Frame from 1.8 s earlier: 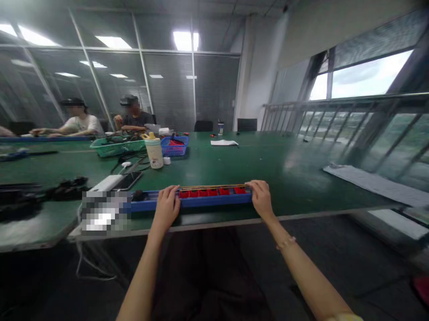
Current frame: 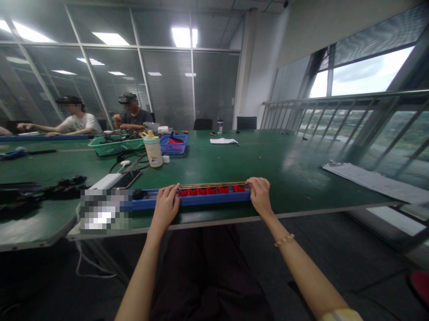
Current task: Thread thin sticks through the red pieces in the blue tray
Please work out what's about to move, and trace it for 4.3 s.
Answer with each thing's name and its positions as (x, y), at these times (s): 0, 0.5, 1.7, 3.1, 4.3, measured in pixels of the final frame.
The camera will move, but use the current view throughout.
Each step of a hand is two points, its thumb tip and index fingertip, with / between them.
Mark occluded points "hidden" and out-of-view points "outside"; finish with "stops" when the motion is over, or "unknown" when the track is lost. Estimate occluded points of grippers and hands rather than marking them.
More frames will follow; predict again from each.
thin wooden stick: (214, 185) (216, 184) (220, 185) (221, 185) (224, 185)
right hand: (252, 186)/(245, 184) (249, 183)/(244, 181) (259, 180)/(256, 179) (262, 180)/(260, 180) (263, 180)/(267, 179)

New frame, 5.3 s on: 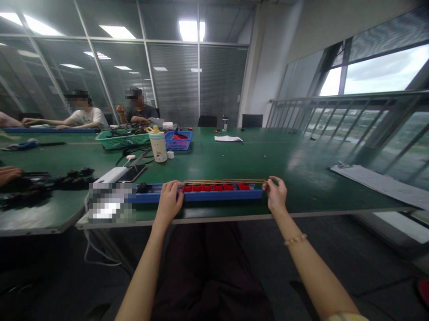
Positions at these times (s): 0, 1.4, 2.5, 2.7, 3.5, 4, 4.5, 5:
thin wooden stick: (227, 182) (246, 176) (252, 180) stops
right hand: (268, 179)/(271, 178) (263, 182)/(263, 182) (275, 190)/(271, 182) (267, 188)/(261, 175) (262, 188)/(256, 180) (264, 188)/(257, 180) (268, 186)/(257, 179) (269, 185)/(260, 177)

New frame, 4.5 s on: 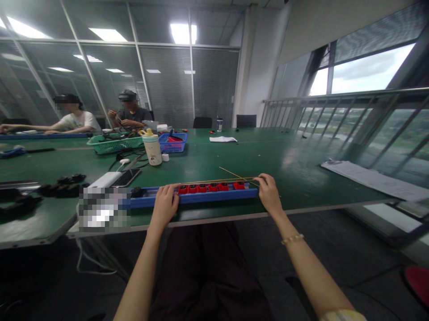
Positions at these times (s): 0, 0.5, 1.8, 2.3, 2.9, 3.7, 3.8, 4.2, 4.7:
thin wooden stick: (220, 181) (225, 179) (248, 177) (248, 179) stops
right hand: (262, 185)/(252, 179) (263, 184)/(254, 176) (267, 187)/(269, 185) (266, 189)/(263, 189) (266, 190)/(265, 189) (270, 192)/(264, 189) (269, 192)/(265, 189) (263, 182)/(258, 174) (257, 186)/(249, 183)

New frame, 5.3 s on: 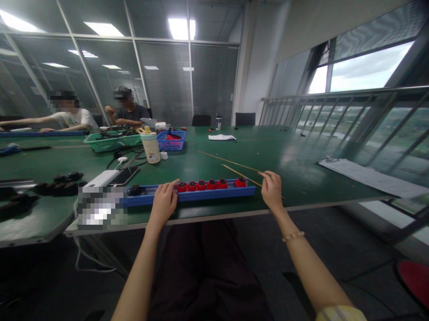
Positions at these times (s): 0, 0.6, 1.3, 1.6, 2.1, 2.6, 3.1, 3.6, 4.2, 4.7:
thin wooden stick: (237, 164) (244, 176) (247, 179) (245, 181) (245, 180) (245, 180) (250, 180) (250, 180) (253, 180) (249, 181)
red plastic piece with black top: (241, 183) (241, 183) (241, 183) (241, 183) (231, 183) stops
right hand: (265, 180)/(258, 174) (263, 184)/(260, 185) (266, 187)/(268, 187) (264, 184)/(262, 181) (244, 191)/(238, 183) (262, 182)/(262, 181) (264, 188)/(261, 186) (267, 189)/(268, 187) (267, 188)/(269, 186) (264, 187)/(263, 187)

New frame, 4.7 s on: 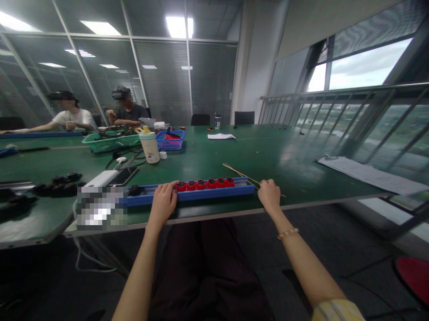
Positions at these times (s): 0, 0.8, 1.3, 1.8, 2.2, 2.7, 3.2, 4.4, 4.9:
thin wooden stick: (249, 178) (250, 180) (258, 169) (227, 172) (224, 170) (220, 177) stops
thin wooden stick: (250, 177) (251, 180) (258, 168) (227, 171) (224, 168) (220, 176) stops
thin wooden stick: (249, 180) (248, 180) (257, 170) (226, 173) (224, 172) (219, 178) stops
right hand: (263, 186)/(262, 186) (259, 185)/(262, 186) (268, 179)/(267, 178) (248, 181)/(241, 175) (239, 177)/(235, 171) (234, 181)/(229, 176) (234, 181)/(229, 176) (235, 181)/(232, 179) (237, 180)/(234, 178)

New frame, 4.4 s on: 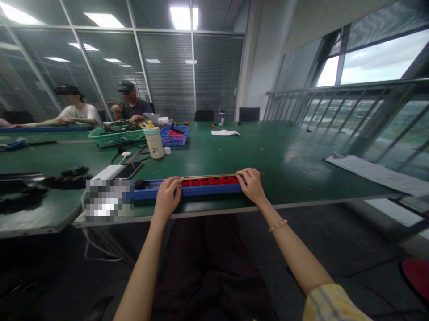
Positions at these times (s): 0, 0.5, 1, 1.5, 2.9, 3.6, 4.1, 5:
right hand: (239, 177)/(236, 175) (241, 176)/(238, 175) (243, 175)/(240, 176) (243, 175)/(239, 173) (242, 175)/(237, 174) (241, 174)/(239, 173) (243, 174)/(241, 177) (245, 173)/(244, 174)

